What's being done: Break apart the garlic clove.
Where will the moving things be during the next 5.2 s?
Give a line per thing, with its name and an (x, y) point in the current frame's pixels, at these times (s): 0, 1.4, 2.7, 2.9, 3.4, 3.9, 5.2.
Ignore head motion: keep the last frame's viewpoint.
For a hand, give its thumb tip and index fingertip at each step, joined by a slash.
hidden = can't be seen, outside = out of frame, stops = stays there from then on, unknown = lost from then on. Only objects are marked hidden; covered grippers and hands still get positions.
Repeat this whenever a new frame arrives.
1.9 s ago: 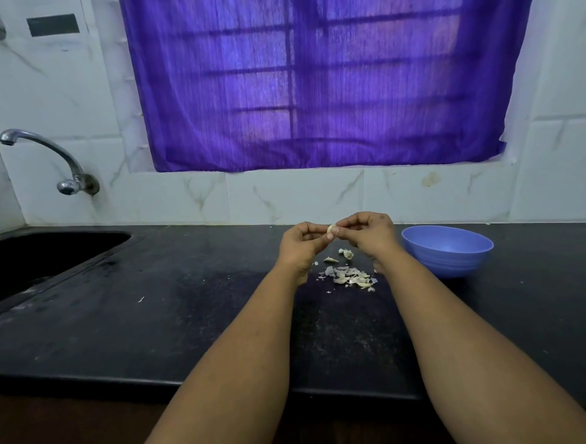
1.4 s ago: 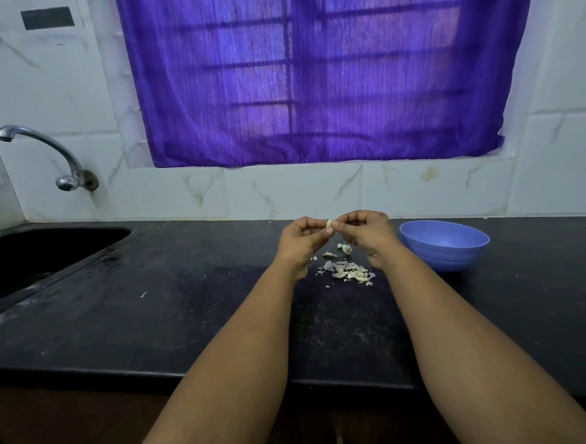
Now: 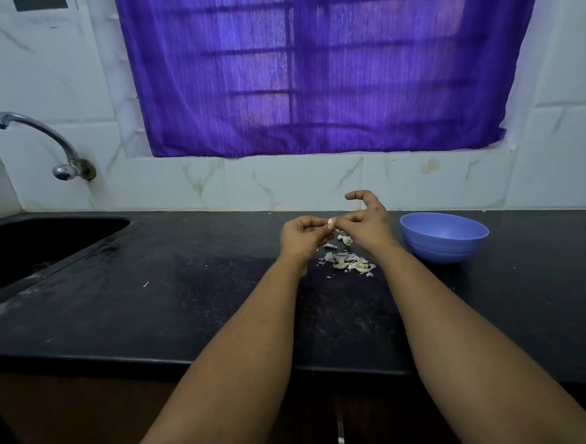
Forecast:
right hand: (333, 220)/(346, 199) (332, 225)/(331, 219) (331, 221)/(328, 215) (330, 221)/(328, 215) (331, 216)/(334, 209) stops

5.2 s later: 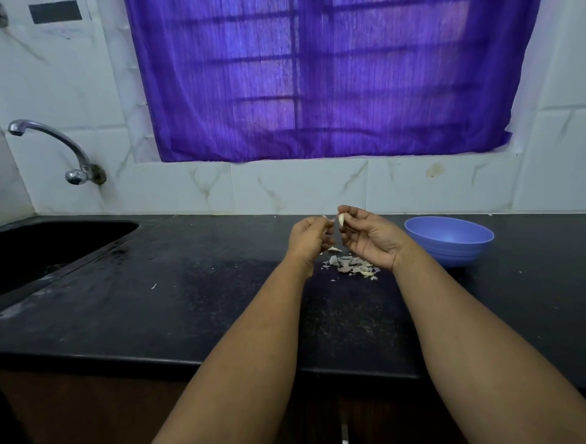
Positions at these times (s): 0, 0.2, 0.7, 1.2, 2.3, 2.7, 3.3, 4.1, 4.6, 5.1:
small pale garlic clove: (342, 220) (342, 221) (339, 224) (333, 225) (332, 223) (331, 221) (335, 216) (330, 225) stops
left hand: (330, 223)/(329, 227) (317, 230)/(317, 248) (329, 230)/(323, 232) (326, 225)/(329, 225) (327, 221)/(327, 224) (325, 221)/(327, 224) (318, 229)/(318, 242) (328, 223)/(330, 222) stops
right hand: (342, 219)/(337, 209) (344, 221)/(338, 212) (340, 226)/(335, 214) (332, 230)/(336, 212) (332, 226)/(334, 213) (331, 225)/(334, 215) (339, 217)/(334, 211) (333, 226)/(331, 222) (330, 223)/(334, 209) (333, 224)/(344, 201)

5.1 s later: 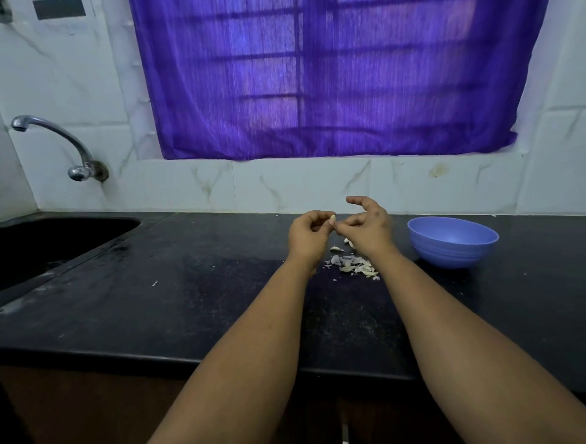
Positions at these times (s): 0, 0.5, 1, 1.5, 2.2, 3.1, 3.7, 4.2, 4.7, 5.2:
left hand: (332, 219)/(333, 217) (334, 221)/(336, 216) (335, 223)/(335, 214) (336, 227)/(335, 219) (325, 213)/(336, 216) (322, 218)/(330, 224) (320, 215)/(326, 218) (331, 216)/(333, 219) (322, 217)/(327, 219) (322, 216)/(321, 215)
right hand: (335, 223)/(346, 200) (335, 222)/(335, 217) (335, 218)/(335, 220) (339, 222)/(339, 224) (335, 215)/(332, 209) (332, 223)/(328, 217) (329, 220)/(328, 210) (335, 222)/(335, 210) (328, 224)/(331, 215) (334, 221)/(331, 210)

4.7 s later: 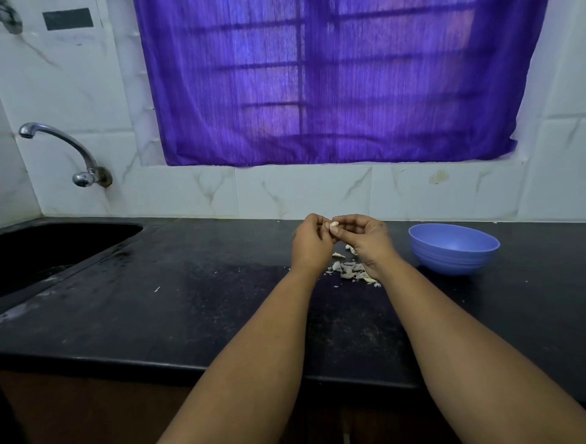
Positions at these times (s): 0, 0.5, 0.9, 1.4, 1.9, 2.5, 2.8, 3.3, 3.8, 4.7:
left hand: (324, 224)/(328, 226) (323, 223)/(322, 222) (336, 256)/(318, 254) (341, 236)/(339, 232) (341, 227)/(341, 220) (342, 227)/(338, 224) (335, 223)/(332, 224) (337, 228)/(331, 219) (351, 232)/(355, 229) (305, 243)/(304, 245)
right hand: (330, 230)/(332, 222) (335, 228)/(332, 217) (336, 230)/(339, 227) (339, 228)/(339, 224) (346, 212)/(341, 213) (342, 226)/(342, 213) (334, 230)/(333, 213) (333, 229)/(330, 217) (360, 213)/(359, 220) (354, 245)/(345, 240)

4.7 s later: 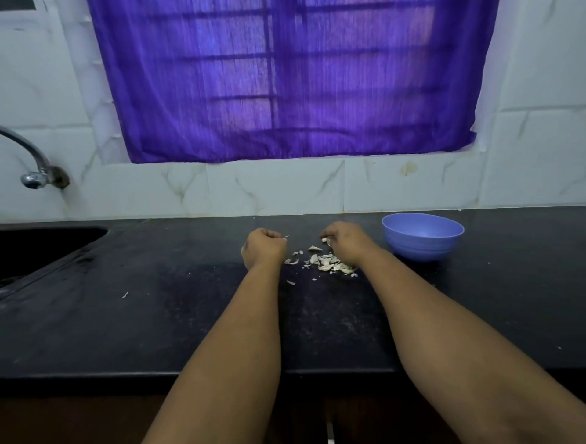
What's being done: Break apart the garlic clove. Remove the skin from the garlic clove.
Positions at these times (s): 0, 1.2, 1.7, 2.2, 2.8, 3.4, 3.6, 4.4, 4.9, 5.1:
slender garlic clove: (315, 248) (309, 231) (308, 228) (311, 240) (309, 232) (306, 223) stops
left hand: (281, 238)/(281, 240) (309, 232)/(307, 231) (300, 231)/(301, 229) (290, 232)/(296, 227) (285, 229)/(284, 228) (309, 222)/(306, 223) (300, 224)/(300, 222) (309, 220)/(309, 224) stops
right hand: (330, 237)/(321, 234) (309, 235)/(311, 232) (307, 233)/(306, 227) (314, 237)/(311, 235) (314, 244)/(310, 244) (308, 224)/(307, 225) (304, 225)/(304, 226) (317, 213)/(310, 219) (342, 217)/(321, 213) (314, 221)/(308, 218)

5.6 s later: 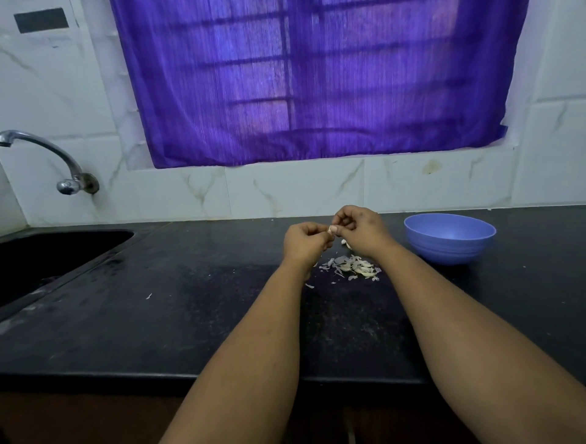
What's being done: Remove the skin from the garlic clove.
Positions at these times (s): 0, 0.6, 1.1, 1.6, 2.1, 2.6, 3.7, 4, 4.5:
slender garlic clove: (331, 229) (329, 225) (333, 228) (320, 223) (329, 223) (333, 226) (331, 226) (328, 216) (321, 213)
left hand: (330, 235)/(333, 234) (332, 231)/(333, 227) (335, 230)/(336, 231) (322, 227)/(321, 223) (331, 233)/(327, 226) (333, 229)/(333, 228) (331, 229)/(328, 225) (331, 224)/(327, 215) (325, 220)/(325, 211)
right hand: (333, 229)/(334, 226) (330, 222)/(331, 221) (334, 224)/(333, 226) (342, 225)/(340, 229) (351, 225)/(344, 225) (333, 229)/(335, 224) (333, 224)/(332, 227) (330, 218)/(327, 221) (350, 246)/(340, 243)

